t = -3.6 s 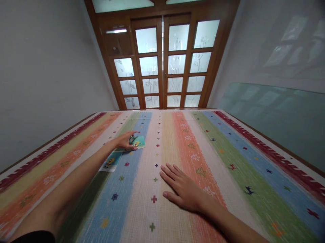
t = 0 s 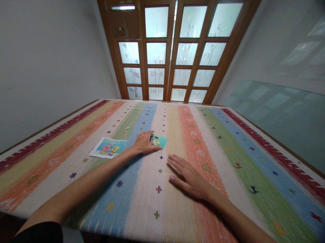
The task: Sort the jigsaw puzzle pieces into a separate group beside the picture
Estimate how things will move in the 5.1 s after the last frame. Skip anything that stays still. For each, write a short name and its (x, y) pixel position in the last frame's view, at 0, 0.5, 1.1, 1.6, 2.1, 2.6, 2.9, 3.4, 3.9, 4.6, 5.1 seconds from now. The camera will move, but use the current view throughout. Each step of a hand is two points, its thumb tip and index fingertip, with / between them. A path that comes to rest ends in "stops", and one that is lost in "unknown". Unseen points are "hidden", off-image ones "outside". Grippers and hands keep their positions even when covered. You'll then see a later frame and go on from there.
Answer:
left hand: (160, 148)/(154, 133) (137, 130)/(135, 127) (150, 144)/(149, 137) (150, 143)/(151, 136) (151, 146)/(152, 135) (150, 139)/(154, 135) (150, 145)/(156, 136) (150, 140)/(153, 135) (142, 147)/(145, 140) (142, 142)/(147, 142) (139, 141)/(144, 143)
right hand: (171, 179)/(166, 162) (162, 157)/(163, 142) (162, 150)/(161, 141) (159, 145)/(158, 137) (157, 151)/(157, 134) (158, 148)/(154, 141) (156, 143)/(156, 142) (161, 161)/(158, 148) (161, 160)/(159, 148) stops

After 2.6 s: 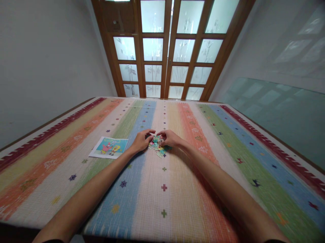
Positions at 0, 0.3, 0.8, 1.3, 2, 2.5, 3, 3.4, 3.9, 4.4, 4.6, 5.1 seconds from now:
small cartoon jigsaw puzzle pieces: (157, 144) (159, 146) (158, 146) (155, 145) (155, 145) (154, 145) (153, 145) (156, 146) (151, 146) (155, 147) (160, 149) (160, 149)
left hand: (152, 137)/(156, 133) (152, 143)/(158, 134) (152, 138)/(154, 133) (143, 145)/(147, 139) (144, 141)/(148, 140) (140, 140)/(146, 141) (142, 141)/(147, 143) (150, 149)/(152, 144) (143, 142)/(150, 141) (154, 148)/(155, 143) (153, 146)/(154, 146) (149, 136)/(149, 139)
right hand: (160, 146)/(156, 139) (158, 141)/(158, 140) (164, 159)/(160, 145) (164, 157)/(161, 146) (164, 156)/(163, 146) (163, 155)/(163, 144) (163, 152)/(166, 146) (161, 148)/(160, 145) (149, 151)/(151, 147) (155, 138)/(155, 141) (158, 140)/(157, 142) (156, 143)/(152, 141)

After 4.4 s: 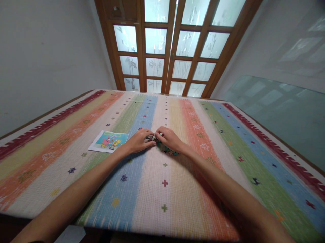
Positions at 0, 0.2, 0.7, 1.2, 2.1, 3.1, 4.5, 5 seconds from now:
small cartoon jigsaw puzzle pieces: (156, 142) (161, 144) (160, 144) (162, 147) (161, 146) (164, 146) (157, 144) (158, 144)
left hand: (155, 143)/(156, 139) (154, 141)/(155, 141) (150, 132)/(150, 134) (152, 139)/(152, 138) (146, 138)/(149, 134) (154, 138)/(155, 138) (151, 137)/(152, 134) (151, 137)/(153, 136)
right hand: (156, 133)/(156, 137) (159, 136)/(158, 137) (157, 138)/(153, 137) (154, 139)/(154, 138) (158, 136)/(154, 134) (173, 149)/(171, 144) (155, 141)/(152, 140) (152, 136)/(147, 138)

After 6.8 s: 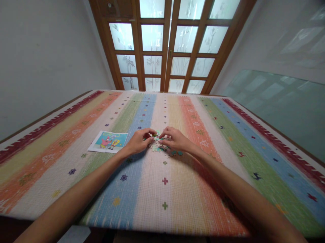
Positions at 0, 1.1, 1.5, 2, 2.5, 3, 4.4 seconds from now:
small cartoon jigsaw puzzle pieces: (159, 144) (159, 143) (159, 143) (159, 141) (160, 142) (161, 141) (158, 136)
left hand: (153, 139)/(156, 136) (154, 138)/(155, 140) (152, 137)/(157, 134) (152, 144)/(150, 134) (151, 136)/(155, 130) (156, 134)/(157, 132) (164, 137)/(160, 128)
right hand: (160, 142)/(159, 141) (160, 137)/(160, 141) (160, 136)/(158, 138) (171, 150)/(165, 136) (166, 141)/(165, 137) (162, 132)/(160, 134) (186, 132)/(179, 134)

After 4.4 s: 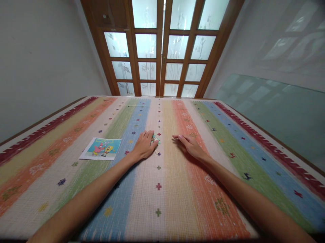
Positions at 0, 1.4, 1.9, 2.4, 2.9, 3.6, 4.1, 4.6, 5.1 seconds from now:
small cartoon jigsaw puzzle pieces: (152, 140) (146, 133) (136, 129) (136, 129) (139, 129) (136, 129) (138, 129) (136, 126) (138, 131)
left hand: (158, 142)/(155, 132) (155, 135)/(148, 125) (143, 128)/(140, 127) (142, 127)/(139, 123) (149, 130)/(141, 121) (144, 127)/(134, 120) (147, 125)/(137, 119) (141, 123)/(135, 118) (148, 132)/(141, 122)
right hand: (178, 136)/(173, 138) (182, 140)/(177, 145) (183, 141)/(178, 147) (185, 140)/(178, 147) (184, 140)/(178, 148) (182, 142)/(178, 150) stops

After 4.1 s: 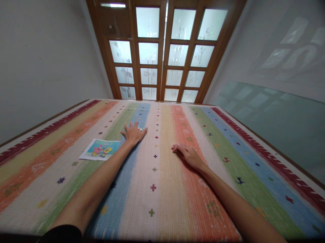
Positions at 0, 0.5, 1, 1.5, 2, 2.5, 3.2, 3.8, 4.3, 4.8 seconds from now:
left hand: (146, 128)/(136, 122) (140, 126)/(134, 121) (146, 135)/(140, 126) (156, 158)/(161, 149) (147, 162)/(151, 153) (148, 167)/(153, 153) (148, 171)/(155, 155) stops
right hand: (177, 145)/(173, 154) (177, 146)/(174, 154) (177, 146)/(173, 154) (176, 147)/(173, 154) (171, 162)/(166, 154) (171, 167)/(166, 154) (171, 169)/(167, 155) stops

